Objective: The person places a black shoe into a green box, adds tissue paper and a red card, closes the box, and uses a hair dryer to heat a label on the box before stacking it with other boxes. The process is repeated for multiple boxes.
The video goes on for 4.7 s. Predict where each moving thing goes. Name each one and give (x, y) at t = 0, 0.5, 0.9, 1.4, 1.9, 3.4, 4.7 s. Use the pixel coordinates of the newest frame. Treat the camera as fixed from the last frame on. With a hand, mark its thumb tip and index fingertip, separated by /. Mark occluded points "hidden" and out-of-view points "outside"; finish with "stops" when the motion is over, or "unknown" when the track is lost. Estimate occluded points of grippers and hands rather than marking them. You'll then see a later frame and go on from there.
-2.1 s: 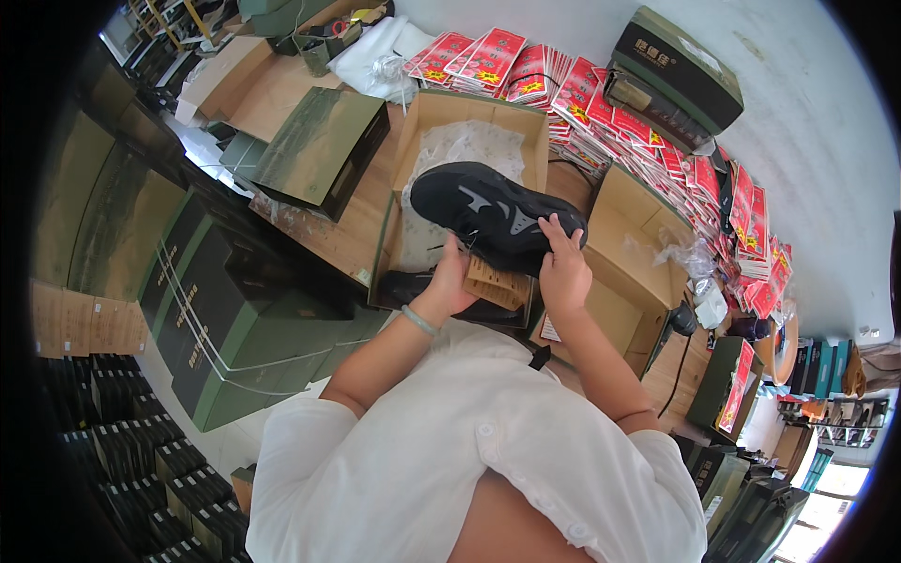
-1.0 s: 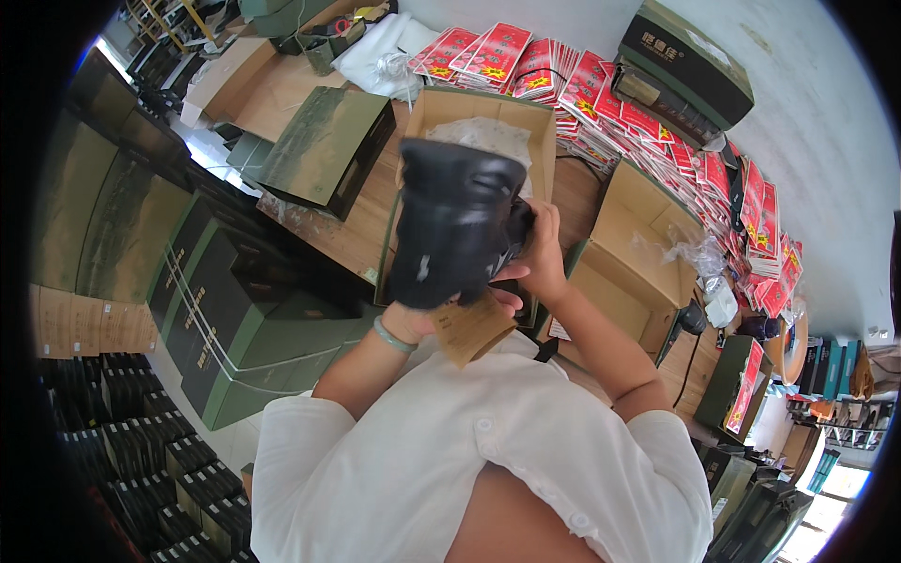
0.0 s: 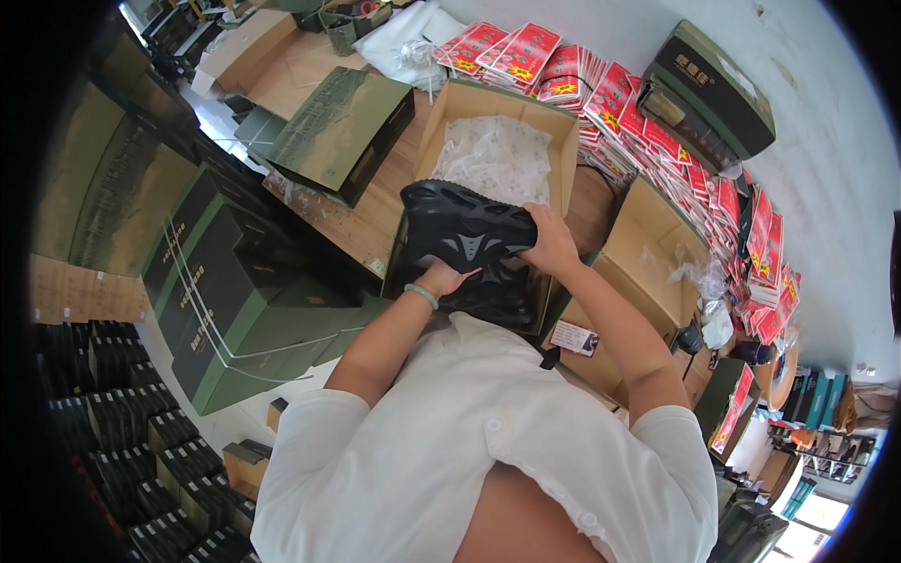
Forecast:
small red and white card: (573, 338) (573, 338) (573, 338) (573, 338) (581, 321) (549, 267) hidden
left hand: (465, 240)/(480, 237) (445, 273)/(446, 269) (454, 282)/(449, 281) (445, 273)/(448, 266) (444, 268)/(447, 263) (450, 277)/(454, 273) (401, 241)/(404, 227)
right hand: (520, 249)/(524, 208) (520, 244)/(511, 212) (511, 246)/(508, 215) (589, 278)/(605, 262) (577, 339)/(589, 326) (546, 284)/(554, 285) (410, 259)/(415, 264)

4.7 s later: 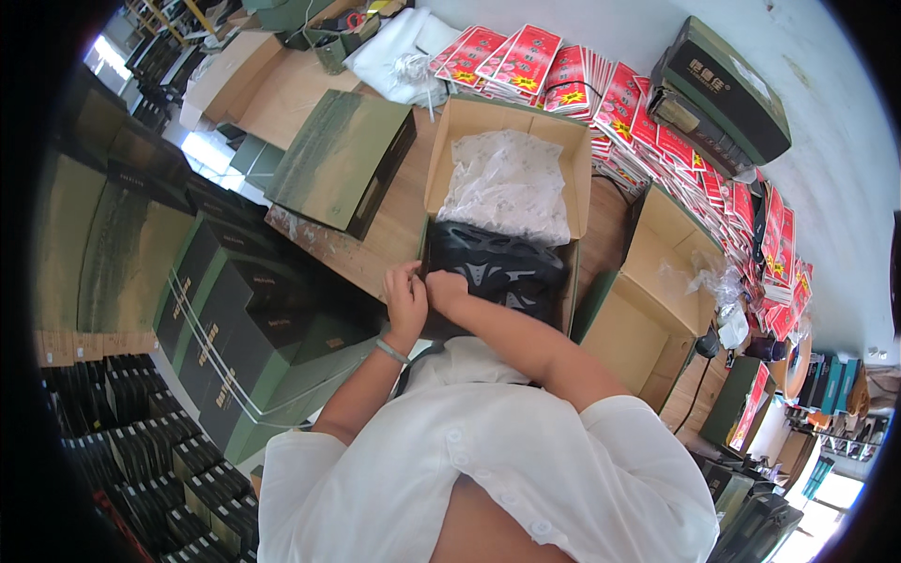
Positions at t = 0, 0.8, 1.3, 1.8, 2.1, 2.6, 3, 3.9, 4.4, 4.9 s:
green shoe box: (503, 232) (498, 238) (498, 238) (498, 238) (498, 238) (498, 238) (498, 238) (493, 232) (489, 268) (494, 264)
white tissue paper: (505, 186) (505, 202) (496, 276) (495, 294) (494, 289) (495, 280) (495, 280) (487, 281) hidden hidden
left hand: (417, 278)/(418, 263) (443, 168)/(448, 173) (429, 307)/(429, 303) (439, 340)/(450, 330) (462, 352)/(459, 337) (463, 351)/(446, 336) (458, 350)/(440, 335) (409, 321)/(411, 314) (365, 247)/(383, 259) (422, 262)/(413, 253)
right hand: (427, 289)/(431, 293) (567, 188)/(561, 191) (561, 327)/(554, 322) (537, 358)/(531, 346) (513, 367)/(516, 348) (515, 371)/(527, 345) (524, 369)/(538, 350) (568, 210)/(565, 212) (581, 273)/(585, 259) (547, 304)/(571, 292)

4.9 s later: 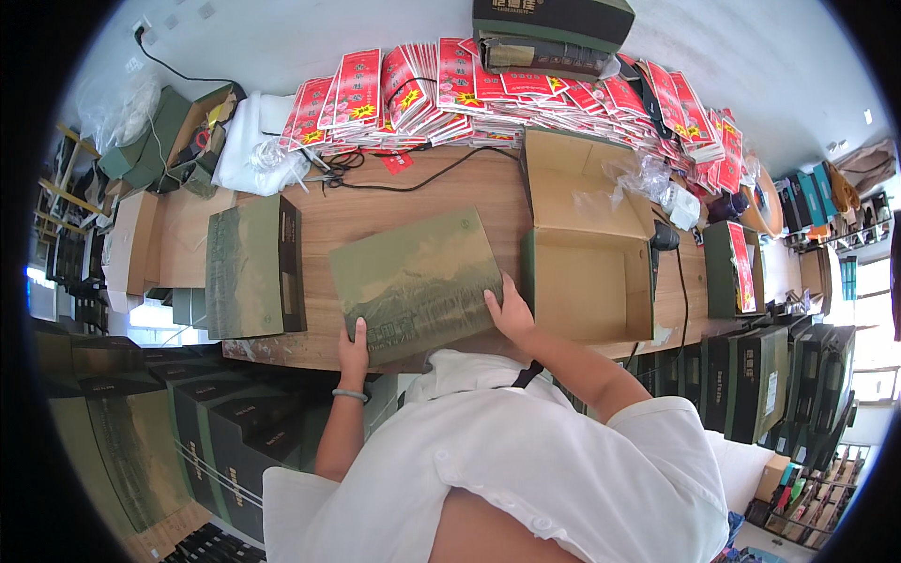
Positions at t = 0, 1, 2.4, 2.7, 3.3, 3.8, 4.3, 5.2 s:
green shoe box: (418, 287) (309, 269) (299, 272) stops
green shoe box: (588, 236) (588, 236) (514, 242) (524, 233) (513, 269) stops
crumpled clear plastic wrap: (645, 180) (645, 180) (753, 303) (743, 312) stops
black hair dryer: (663, 238) (663, 238) (663, 238) (663, 238) (663, 238) (647, 232) (698, 215) (663, 233)
white barcode label: hidden hidden hidden (597, 252) (521, 257) (584, 269) (646, 284) (646, 284)
left hand: (361, 319)/(352, 314) (319, 346)/(322, 343) (428, 329)/(416, 314) (436, 326)/(428, 312) (490, 305)/(465, 290) (488, 288)/(470, 264) (491, 276)/(464, 259) (496, 277)/(461, 253)
right hand: (487, 293)/(504, 270) (530, 263)/(540, 239) (684, 290)/(708, 273) (591, 279)/(602, 256) (602, 255)/(625, 236) (636, 261)/(637, 261) (716, 266)/(696, 248) (675, 292)/(680, 253)

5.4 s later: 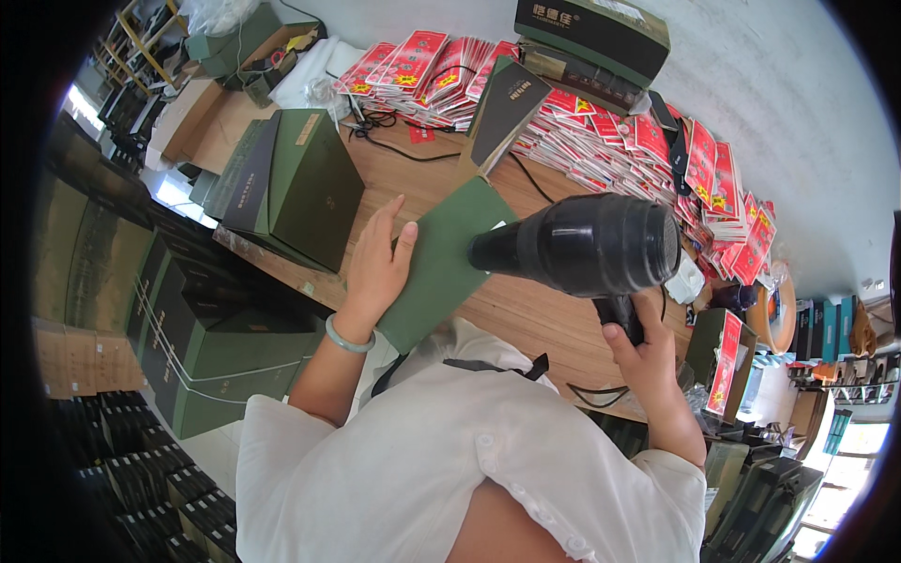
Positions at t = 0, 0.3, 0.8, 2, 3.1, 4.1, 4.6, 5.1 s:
black hair dryer: (591, 248) (604, 267) (604, 270) (581, 226) (581, 296) (599, 252) (583, 232) (579, 233)
right hand: (598, 329)/(624, 293) (609, 345)/(633, 307) (609, 346)/(633, 314) (591, 312)/(618, 269) (587, 373)/(610, 339) (601, 338)/(627, 299) (591, 320)/(618, 275) (584, 317)/(613, 272)

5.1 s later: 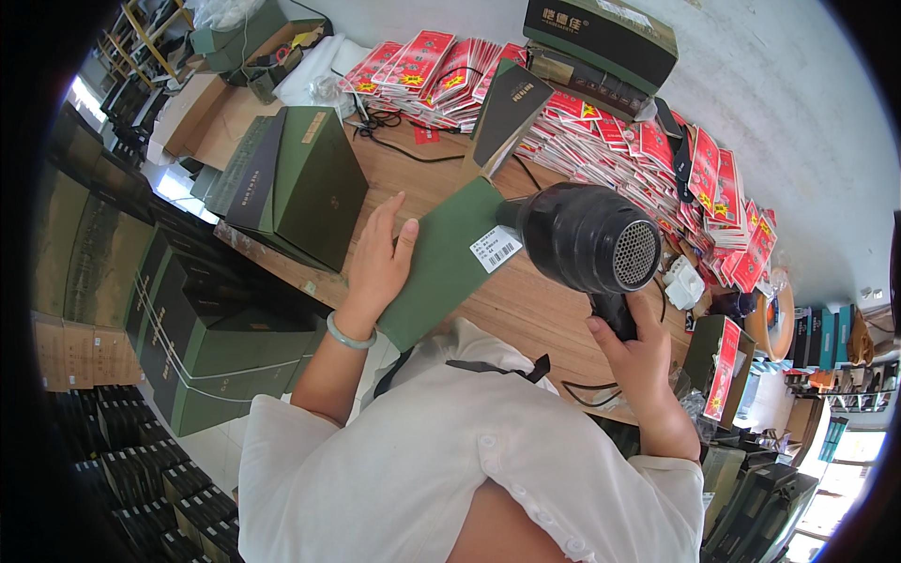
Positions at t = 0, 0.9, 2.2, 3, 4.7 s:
green shoe box: (450, 239) (452, 239) (450, 239) (451, 239) (505, 269)
black hair dryer: (586, 239) (598, 281) (586, 242) (608, 275) (626, 285)
white barcode label: (496, 248) (496, 248) (496, 248) (496, 248) (542, 292)
left hand: (413, 223)/(400, 197) (414, 222)/(400, 194) (414, 224)/(400, 195) (412, 223)/(398, 194) (480, 271)/(469, 243)
right hand: (589, 323)/(619, 279) (600, 358)/(624, 323) (593, 323)/(619, 277) (609, 355)/(629, 321) (598, 284)/(609, 268)

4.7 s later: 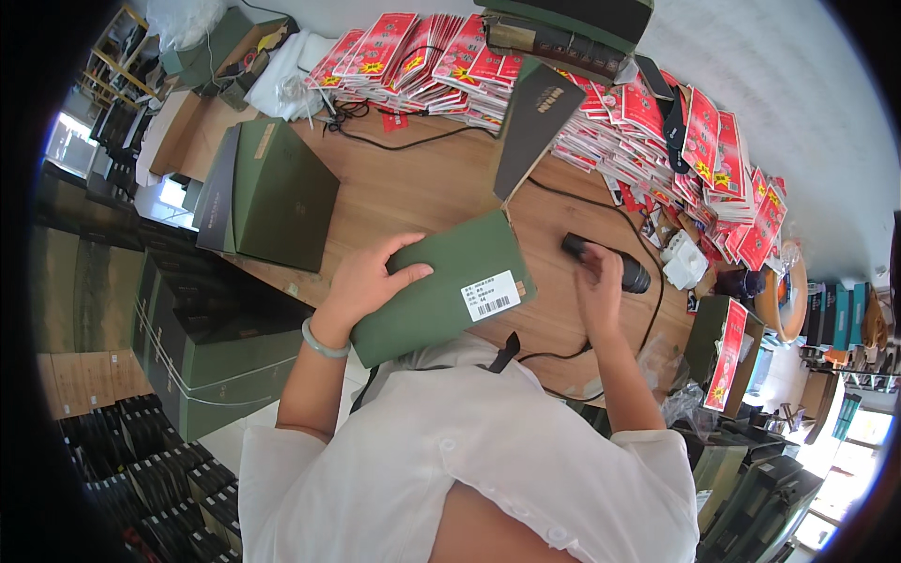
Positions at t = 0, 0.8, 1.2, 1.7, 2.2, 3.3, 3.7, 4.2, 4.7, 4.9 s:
green shoe box: (458, 267) (466, 283) (465, 284) (465, 283) (466, 284) (464, 285) (463, 282) (464, 274) (465, 259) (436, 266)
white barcode label: (490, 296) (503, 310) (503, 312) (506, 311) (502, 311) (503, 318) (511, 324) (567, 332) (535, 308) (477, 285)
left hand: (428, 273)/(419, 241) (442, 285)/(430, 248) (443, 286)/(433, 252) (443, 284)/(431, 251) (444, 283)/(432, 251) (443, 285)/(433, 252) (441, 280)/(430, 248) (447, 266)/(439, 235) (288, 191)/(236, 157) (271, 215)/(225, 175)
right hand: (578, 271)/(589, 253) (530, 292)/(522, 275) (531, 294)/(518, 275) (537, 295)/(535, 282) (532, 299)/(529, 291) (533, 313)/(535, 308) (545, 318)/(543, 317) (566, 308)/(567, 308) (525, 308)/(556, 294) (467, 287)/(498, 264)

